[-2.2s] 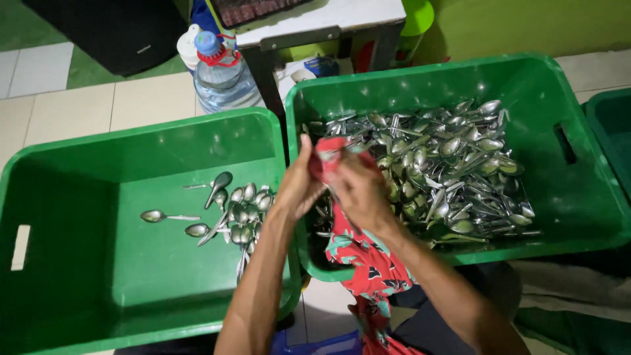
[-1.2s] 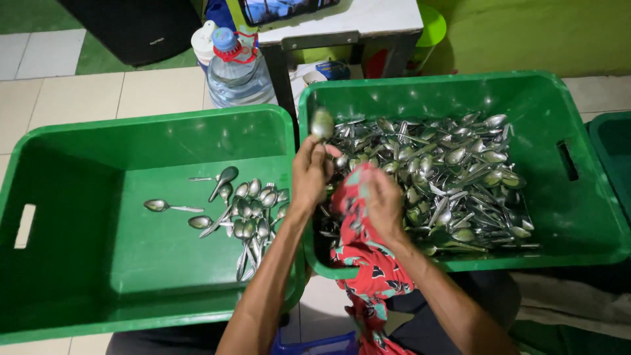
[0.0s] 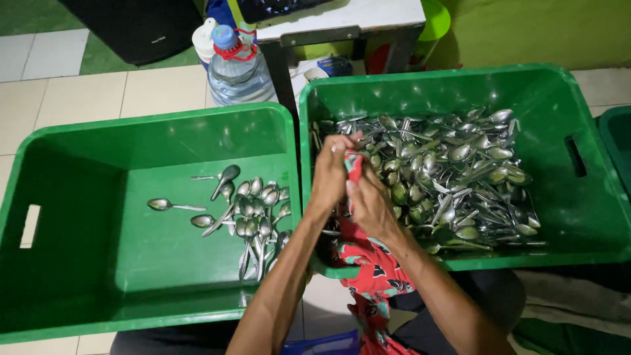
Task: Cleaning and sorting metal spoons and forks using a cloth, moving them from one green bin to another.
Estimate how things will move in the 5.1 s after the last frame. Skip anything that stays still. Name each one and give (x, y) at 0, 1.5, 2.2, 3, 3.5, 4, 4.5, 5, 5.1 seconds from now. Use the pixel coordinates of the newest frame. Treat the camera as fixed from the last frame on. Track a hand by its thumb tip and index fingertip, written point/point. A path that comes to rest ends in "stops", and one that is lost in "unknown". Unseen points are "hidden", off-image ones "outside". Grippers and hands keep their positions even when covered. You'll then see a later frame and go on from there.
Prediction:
red floral cloth: (373, 261) (405, 225) (398, 239) (390, 254) (387, 237) (381, 245) (389, 247) (377, 256) (377, 254)
bunch of metal spoons and forks: hidden hidden (346, 175) (340, 191) (351, 162) (340, 148) (389, 123) (344, 143) (337, 137)
left hand: (338, 140)/(351, 144) (351, 158)/(347, 156) (334, 163)/(336, 173) (331, 190)/(333, 199) (337, 143)/(326, 147) (339, 129)/(329, 133) (382, 194)/(375, 200) (361, 150)/(374, 152) (349, 144)/(368, 149)
right hand: (346, 185)/(337, 175) (465, 151)/(460, 148) (422, 152)/(428, 140) (388, 163)/(389, 156) (388, 157)/(382, 159) (356, 175)/(360, 185) (398, 153)/(391, 163) (361, 171)/(352, 175) (357, 174)/(350, 177)

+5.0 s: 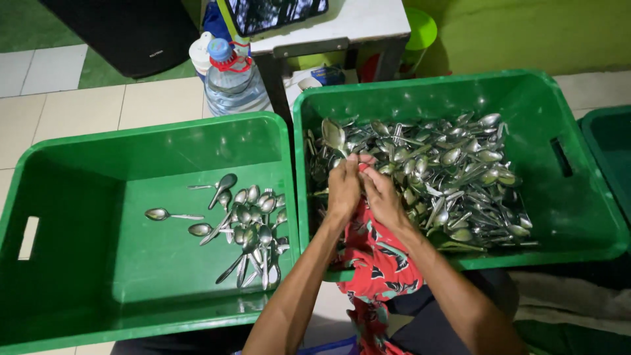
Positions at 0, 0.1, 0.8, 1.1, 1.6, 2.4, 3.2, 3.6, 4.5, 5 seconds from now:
bunch of metal spoons and forks: (340, 148) (333, 142) (344, 184) (348, 186) (346, 186) (349, 185) (343, 178) (359, 163) (294, 176) (320, 156)
left hand: (357, 154)/(370, 156) (345, 149)/(365, 153) (338, 190)/(350, 202) (341, 200)/(352, 213) (335, 195)/(346, 197) (341, 200)/(347, 205) (334, 197)/(343, 186) (363, 196)/(362, 177) (280, 118)/(308, 128) (306, 136)/(322, 139)
right hand: (358, 174)/(350, 179) (355, 178)/(348, 181) (348, 176)/(348, 176) (360, 162)/(365, 163) (373, 160)/(372, 157) (372, 154)/(367, 152) (379, 155)/(373, 151) (361, 162)/(365, 159) (354, 173)/(347, 168) (324, 191)/(321, 181)

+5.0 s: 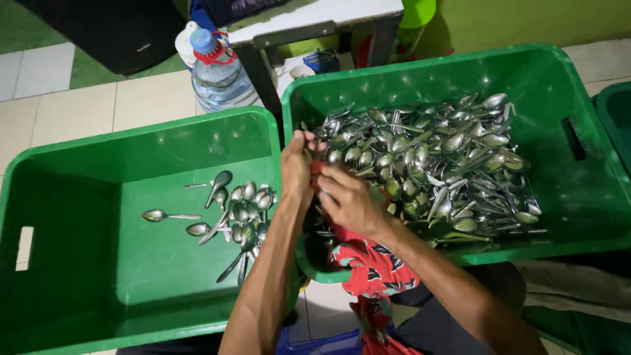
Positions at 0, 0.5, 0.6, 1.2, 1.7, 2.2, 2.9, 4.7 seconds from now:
red floral cloth: (373, 264) (373, 259) (371, 259) (368, 261) (374, 257) (376, 253) (421, 218) (492, 293)
bunch of metal spoons and forks: (312, 153) (311, 164) (308, 170) (319, 164) (306, 166) (293, 169) hidden hidden
left hand: (296, 132)/(313, 135) (287, 128)/(298, 121) (283, 134)/(295, 125) (273, 122)/(295, 119) (352, 140)/(363, 122) (247, 113)/(257, 109) (287, 160)/(288, 145) (493, 258)/(494, 255)
right hand: (317, 190)/(314, 179) (325, 192)/(332, 195) (326, 190)/(329, 197) (326, 192)/(320, 171) (359, 162)/(352, 156) (345, 182)/(343, 191) (534, 129)/(517, 118) outside

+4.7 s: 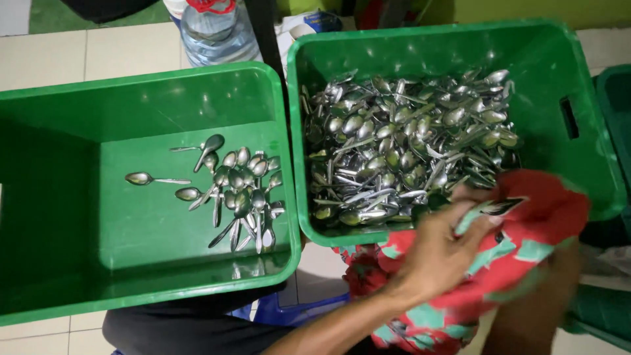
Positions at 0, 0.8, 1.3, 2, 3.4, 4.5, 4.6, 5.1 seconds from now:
red floral cloth: (483, 256) (413, 185) (412, 185) (407, 206) (396, 218) (385, 202) (385, 203) (390, 192)
bunch of metal spoons: hidden hidden hidden (342, 151) (337, 145) (340, 122) (342, 121) (345, 119)
left hand: (490, 222)/(490, 220) (350, 146)/(349, 135) (339, 144)/(341, 134) (333, 164)/(336, 159) (329, 167)/(334, 167) (338, 152)/(341, 153) (337, 150)/(339, 153) (340, 149)/(345, 153)
right hand: outside (436, 106)/(436, 124) (428, 119)/(440, 116) (409, 99)/(425, 74) (375, 125)/(382, 111) (379, 122)/(372, 116) (376, 117)/(369, 112) (401, 104)/(397, 104)

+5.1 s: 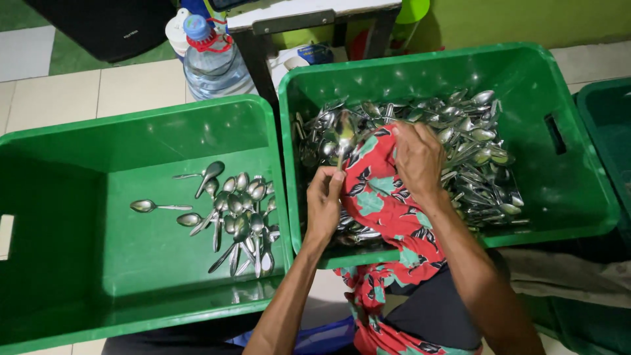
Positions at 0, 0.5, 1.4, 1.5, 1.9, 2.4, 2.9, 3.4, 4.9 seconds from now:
red floral cloth: (389, 215) (394, 221) (394, 217) (396, 212) (395, 215) (379, 217) (370, 225) (349, 227) (370, 242)
bunch of metal spoons: (343, 146) (333, 139) (333, 126) (331, 126) (360, 136) (340, 142) (323, 147) (307, 152) hidden
left hand: (339, 174)/(344, 178) (331, 169)/(337, 172) (334, 163)/(338, 164) (334, 161)/(338, 162) (355, 175)/(359, 175) (367, 188)/(359, 183) (361, 144)/(354, 138) (290, 108)/(310, 127) (329, 183)/(340, 183)
right hand: (396, 130)/(393, 130) (397, 155)/(379, 170) (423, 159)/(404, 161) (429, 156)/(407, 156) (379, 171)/(375, 163) (392, 158)/(385, 147) (356, 168)/(356, 160) (330, 174)/(330, 169) (349, 161)/(342, 150)

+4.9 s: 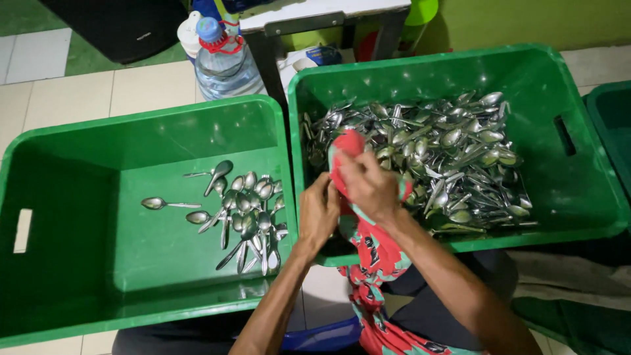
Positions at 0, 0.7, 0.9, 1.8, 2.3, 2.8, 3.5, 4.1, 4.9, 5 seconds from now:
red floral cloth: (373, 242) (370, 236) (366, 235) (366, 243) (405, 202) (411, 204) (406, 208) (398, 217) (388, 235) (387, 234)
bunch of metal spoons: hidden (325, 152) hidden hidden (241, 205) hidden hidden hidden hidden hidden
bunch of metal spoons: hidden hidden hidden hidden hidden hidden hidden (340, 137) (353, 174) (353, 173)
left hand: (332, 183)/(343, 183) (337, 157)/(325, 143) (327, 142)/(344, 146) (228, 120)/(245, 137) (252, 179)/(233, 172) (345, 169)/(341, 172) (350, 147)/(354, 142) (325, 165)/(325, 156) (345, 188)/(352, 202) (345, 189)/(352, 201)
right hand: (352, 160)/(345, 150) (338, 167)/(335, 163) (317, 179)/(317, 168) (337, 185)/(332, 184) (460, 130)/(454, 133) (470, 135)/(464, 142) (453, 137)/(447, 151) (426, 142)/(420, 146) (371, 150)/(375, 141) (370, 151)/(377, 137)

